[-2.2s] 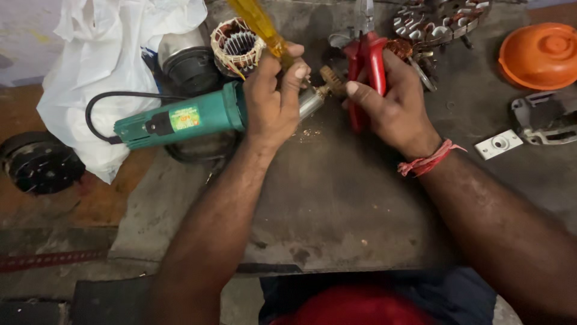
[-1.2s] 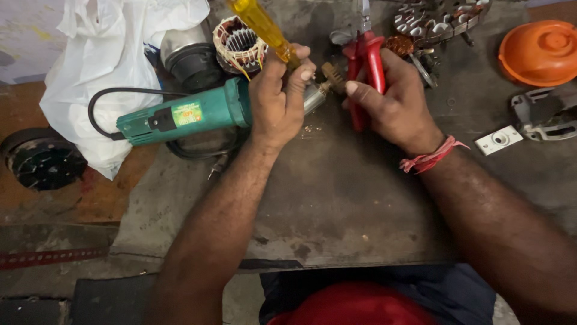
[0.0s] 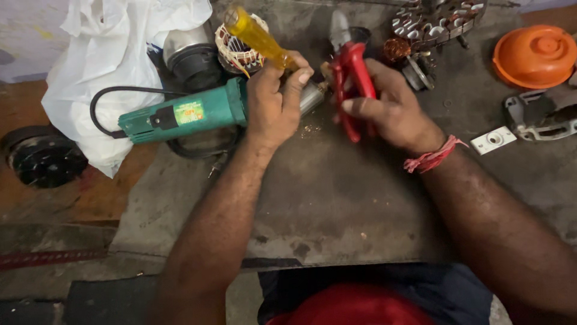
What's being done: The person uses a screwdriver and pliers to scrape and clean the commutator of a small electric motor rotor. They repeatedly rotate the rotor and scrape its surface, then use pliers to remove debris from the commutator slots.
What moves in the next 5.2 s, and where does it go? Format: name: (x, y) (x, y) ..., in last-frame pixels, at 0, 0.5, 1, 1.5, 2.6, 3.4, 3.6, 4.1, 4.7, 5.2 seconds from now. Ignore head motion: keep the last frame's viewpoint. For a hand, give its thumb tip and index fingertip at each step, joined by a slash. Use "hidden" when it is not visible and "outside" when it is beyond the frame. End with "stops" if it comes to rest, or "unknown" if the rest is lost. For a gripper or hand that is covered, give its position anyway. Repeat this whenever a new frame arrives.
yellow-handled screwdriver: (270, 51) (268, 73) (268, 79) (263, 82) (260, 98) (252, 101) (254, 101) (252, 105) (253, 108) (253, 110)
red-handled pliers: (351, 72) (343, 92) (346, 101) (346, 103) (346, 87) (344, 86) (332, 102) (333, 106) (356, 66) (368, 60)
left hand: (305, 70)/(301, 63) (303, 81)/(303, 77) (303, 84)/(302, 81) (301, 86)/(301, 85) (298, 93)/(297, 90) (293, 94)/(293, 91) (293, 94)/(295, 90) (292, 94)/(292, 90) stops
right hand: (352, 108)/(334, 71) (354, 103)/(331, 96) (361, 102)/(338, 105) (361, 101)/(338, 103) (364, 86)/(341, 87) (362, 82)/(339, 89) (342, 101)/(336, 116) (344, 99)/(330, 119) (389, 65)/(350, 87) (394, 61)/(363, 82)

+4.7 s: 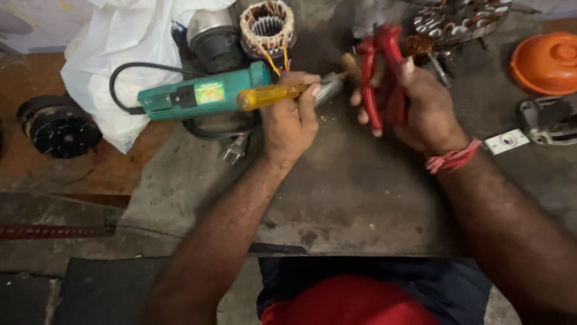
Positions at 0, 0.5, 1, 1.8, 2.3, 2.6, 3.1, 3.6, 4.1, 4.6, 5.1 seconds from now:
yellow-handled screwdriver: (275, 95) (274, 97) (275, 98) (278, 72) (278, 74) (274, 77) (276, 82) (278, 96) (281, 105) (266, 101) (297, 47)
red-handled pliers: (380, 60) (392, 55) (380, 62) (365, 65) (369, 63) (371, 68) (369, 78) (373, 71) (374, 76) (377, 70) (371, 62)
right hand: (412, 60)/(371, 80) (417, 56)/(385, 76) (400, 70)/(369, 77) (369, 83)/(349, 69) (373, 79)/(357, 81) (375, 79)/(361, 78) (372, 81)/(360, 92) (379, 81)/(364, 82) (373, 88)/(363, 91) (370, 98)/(363, 88) (366, 90)/(359, 87)

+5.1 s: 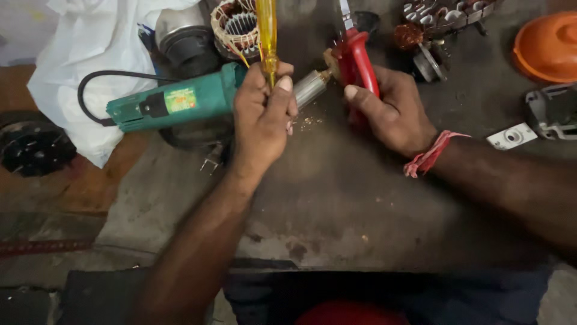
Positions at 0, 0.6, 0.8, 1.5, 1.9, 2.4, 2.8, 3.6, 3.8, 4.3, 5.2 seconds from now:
yellow-handled screwdriver: (269, 45) (296, 53) (298, 54) (298, 54) (298, 54) (300, 43) (275, 27) (250, 45) (264, 46) (287, 74) (283, 123)
red-handled pliers: (355, 58) (357, 57) (364, 58) (371, 61) (374, 56) (360, 55) (365, 52) (332, 63) (330, 65) (337, 64) (347, 60)
small motor rotor with fan: (308, 88) (318, 85) (320, 87) (320, 94) (332, 98) (331, 100) (329, 104) (311, 106) (312, 106) (317, 123) hidden
left hand: (287, 82)/(290, 72) (313, 103)/(310, 63) (315, 112)/(310, 67) (338, 89)/(311, 73) (316, 78)/(307, 77) (293, 62)/(289, 51) (287, 42)/(273, 16) (283, 54)/(291, 42) (298, 60)/(307, 59) (322, 78)/(322, 81) (325, 89)/(316, 91)
right hand: (350, 91)/(344, 86) (353, 90)/(344, 89) (357, 88)/(348, 87) (365, 86)/(355, 90) (361, 91)/(355, 88) (346, 111)/(352, 93) (346, 105)/(355, 102) (317, 120)/(331, 92) (317, 121)/(334, 99) (320, 118)/(338, 98) (377, 44)/(354, 80)

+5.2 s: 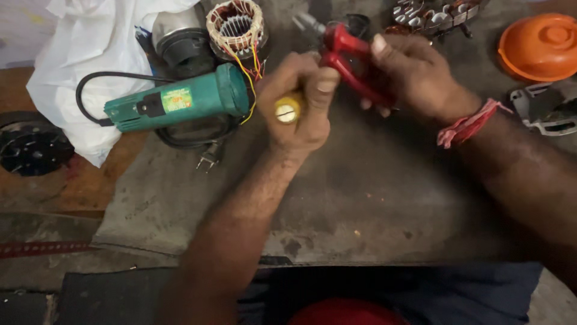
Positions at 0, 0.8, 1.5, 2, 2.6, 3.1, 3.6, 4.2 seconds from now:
yellow-handled screwdriver: (290, 107) (274, 108) (273, 121) (271, 131) (266, 121) (245, 43) (252, 33) hidden
red-handled pliers: (347, 54) (363, 39) (376, 27) (352, 58) (360, 39) (346, 44) (334, 82) (326, 88)
left hand: (329, 75)/(319, 81) (309, 67)/(314, 77) (306, 78)/(303, 96) (304, 89)/(300, 102) (294, 80)/(299, 91) (276, 12)/(285, 44) (290, 13)/(288, 26) outside/(273, 17)
right hand: (375, 38)/(353, 73) (403, 13)/(370, 63) (392, 29)/(373, 29) (370, 42)/(356, 83) outside/(352, 32) (358, 61)/(346, 60) (355, 110)/(345, 58) (358, 115)/(338, 61)

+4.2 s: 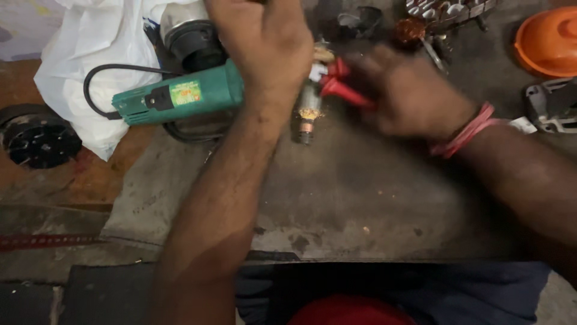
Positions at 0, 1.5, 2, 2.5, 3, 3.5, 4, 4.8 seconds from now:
red-handled pliers: (339, 81) (347, 79) (398, 20) (356, 77) (396, 22) (355, 75) (361, 53) (361, 53)
left hand: outside/(286, 4) outside/(310, 6) outside/(305, 19) outside/(318, 6) outside/(311, 20) outside/(311, 17) outside/(313, 17) outside/(316, 22)
right hand: (371, 111)/(352, 52) (373, 115)/(351, 58) (377, 57)/outside (377, 124)/(337, 64) (389, 61)/outside (376, 124)/(340, 59) (379, 93)/(370, 24) (375, 104)/(366, 43)

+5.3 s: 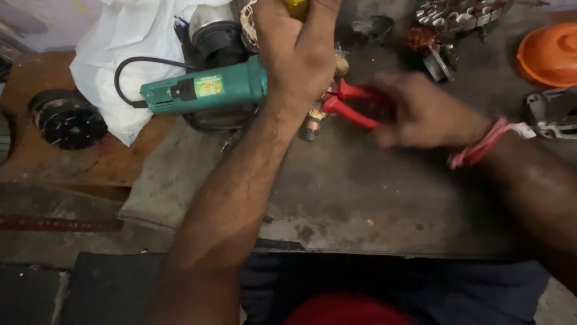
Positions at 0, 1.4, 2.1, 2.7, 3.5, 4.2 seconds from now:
yellow-handled screwdriver: (298, 9) (293, 11) (290, 12) (310, 12) (292, 15) (292, 26)
red-handled pliers: (349, 101) (381, 68) (352, 97) (373, 51) (352, 93) (360, 73)
left hand: outside/(330, 14) outside/(325, 28) outside/(322, 32) outside/(343, 27) outside/(326, 32) (326, 2)/(323, 44)
right hand: (382, 133)/(365, 87) (383, 111)/(373, 87) (381, 114)/(358, 63) (371, 65)/(381, 32) (379, 124)/(366, 83) (375, 120)/(369, 66)

